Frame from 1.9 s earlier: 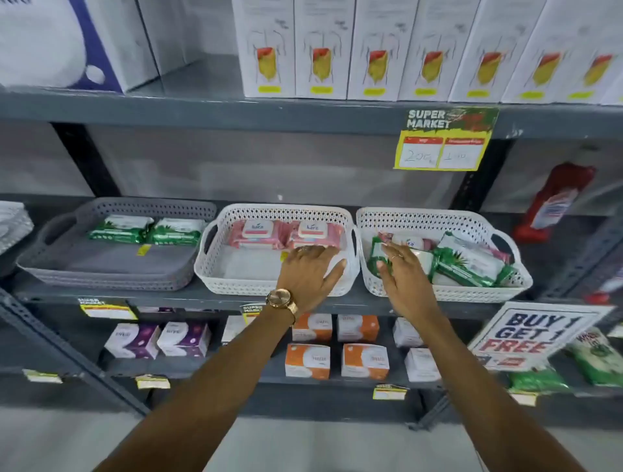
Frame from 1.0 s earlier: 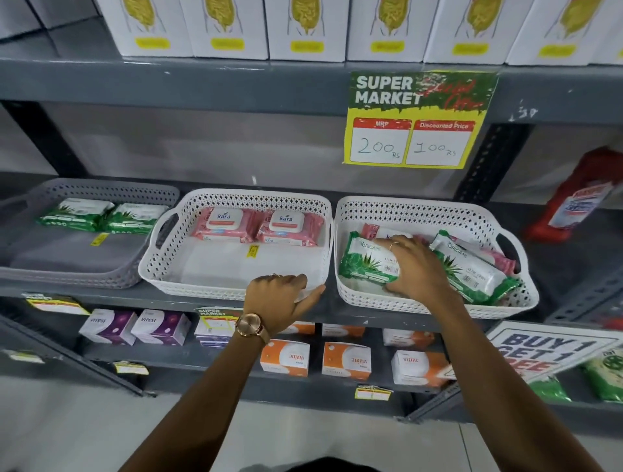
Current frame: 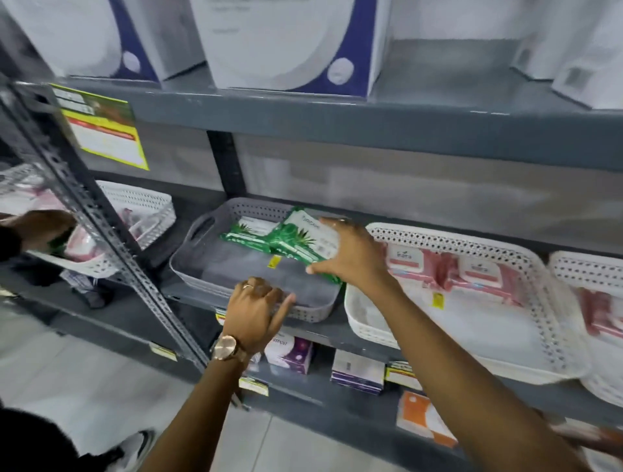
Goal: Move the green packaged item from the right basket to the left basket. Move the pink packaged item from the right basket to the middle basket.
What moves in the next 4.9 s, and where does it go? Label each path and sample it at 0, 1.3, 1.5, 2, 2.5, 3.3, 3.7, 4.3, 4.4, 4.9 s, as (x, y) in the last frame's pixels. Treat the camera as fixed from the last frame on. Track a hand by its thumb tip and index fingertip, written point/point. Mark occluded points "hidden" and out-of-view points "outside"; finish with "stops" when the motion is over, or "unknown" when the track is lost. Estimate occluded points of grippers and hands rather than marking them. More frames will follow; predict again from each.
green and white wipes pack: (310, 241) (302, 272) stops
green and white wipes pack: outside outside outside outside (515, 263) (231, 247) (234, 258) stops
pink Kara wipes pack: (605, 315) (605, 315) (605, 315) (605, 315) (605, 315) (605, 315) (605, 315) (605, 315) (605, 315) outside
left hand: (291, 294)/(278, 306) (555, 365)/(514, 366) (596, 373)/(539, 375) (591, 375)/(540, 379) (435, 344)/(418, 337) (256, 297)/(247, 298) (259, 292)/(251, 293) (480, 328)/(459, 317) (529, 344)/(501, 330) (562, 362)/(508, 367)
right hand: (305, 271)/(320, 218) outside outside outside (509, 295)/(540, 238) (216, 268)/(233, 232) (232, 236)/(255, 215) (475, 254)/(475, 233) (541, 270)/(535, 244) outside

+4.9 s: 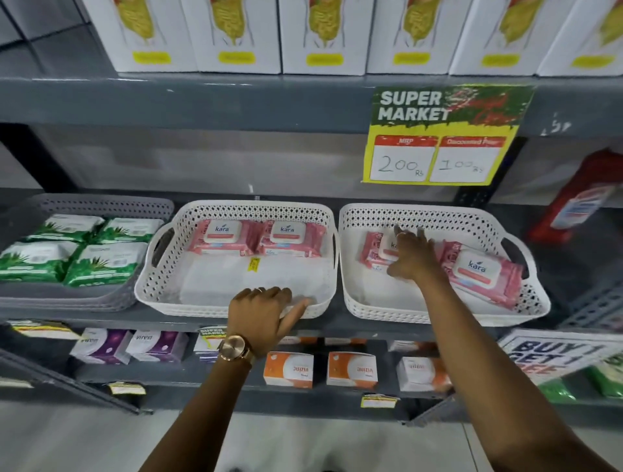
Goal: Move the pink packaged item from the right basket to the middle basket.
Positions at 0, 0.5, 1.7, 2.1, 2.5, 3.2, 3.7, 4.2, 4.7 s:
pink Kara wipes pack: (391, 251) (367, 227) (211, 267) (211, 267) (211, 267) (211, 267) (207, 265) (211, 273) (215, 271)
pink Kara wipes pack: (479, 272) (479, 272) (479, 272) (479, 272) (468, 267) (292, 235) (277, 266) stops
left hand: (305, 296)/(283, 310) (251, 300)/(235, 303) (251, 293)/(236, 306) (336, 300)/(308, 310) (339, 300)/(310, 316) (260, 302)/(242, 311) (228, 274)/(228, 247) (223, 278)/(235, 254) (235, 238)/(229, 214)
right hand: (392, 270)/(400, 227) (359, 254)/(380, 212) (242, 253)/(253, 220) (385, 263)/(401, 225) (468, 284)/(487, 252) (289, 267)/(302, 214) (263, 287)/(270, 244) (263, 293)/(270, 256) (251, 232)/(274, 212)

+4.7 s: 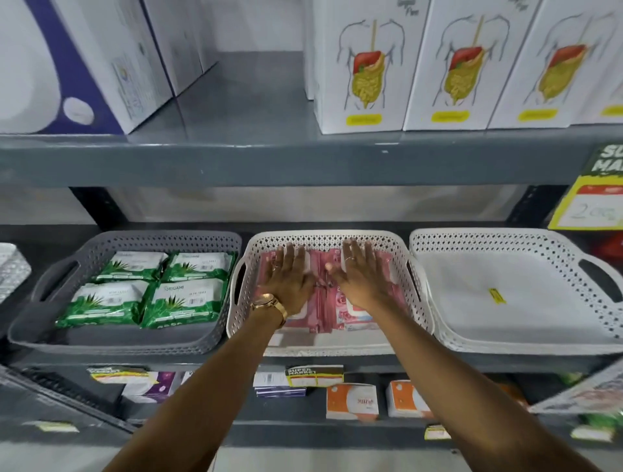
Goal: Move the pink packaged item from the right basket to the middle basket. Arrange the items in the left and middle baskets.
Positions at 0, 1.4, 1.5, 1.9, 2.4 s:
green and white wipes pack: (184, 303) (174, 308) (174, 312) (172, 309) (188, 308)
green and white wipes pack: (104, 304) (132, 301) (133, 305) (133, 307) (149, 309)
left hand: (312, 271)/(300, 246) (108, 312)/(114, 299) (107, 314)/(113, 301) (101, 312)/(115, 293) (142, 273)/(137, 249)
right hand: (330, 265)/(346, 242) (162, 310)/(173, 297) (163, 313)/(175, 298) (162, 306)/(171, 299) (156, 274)/(184, 250)

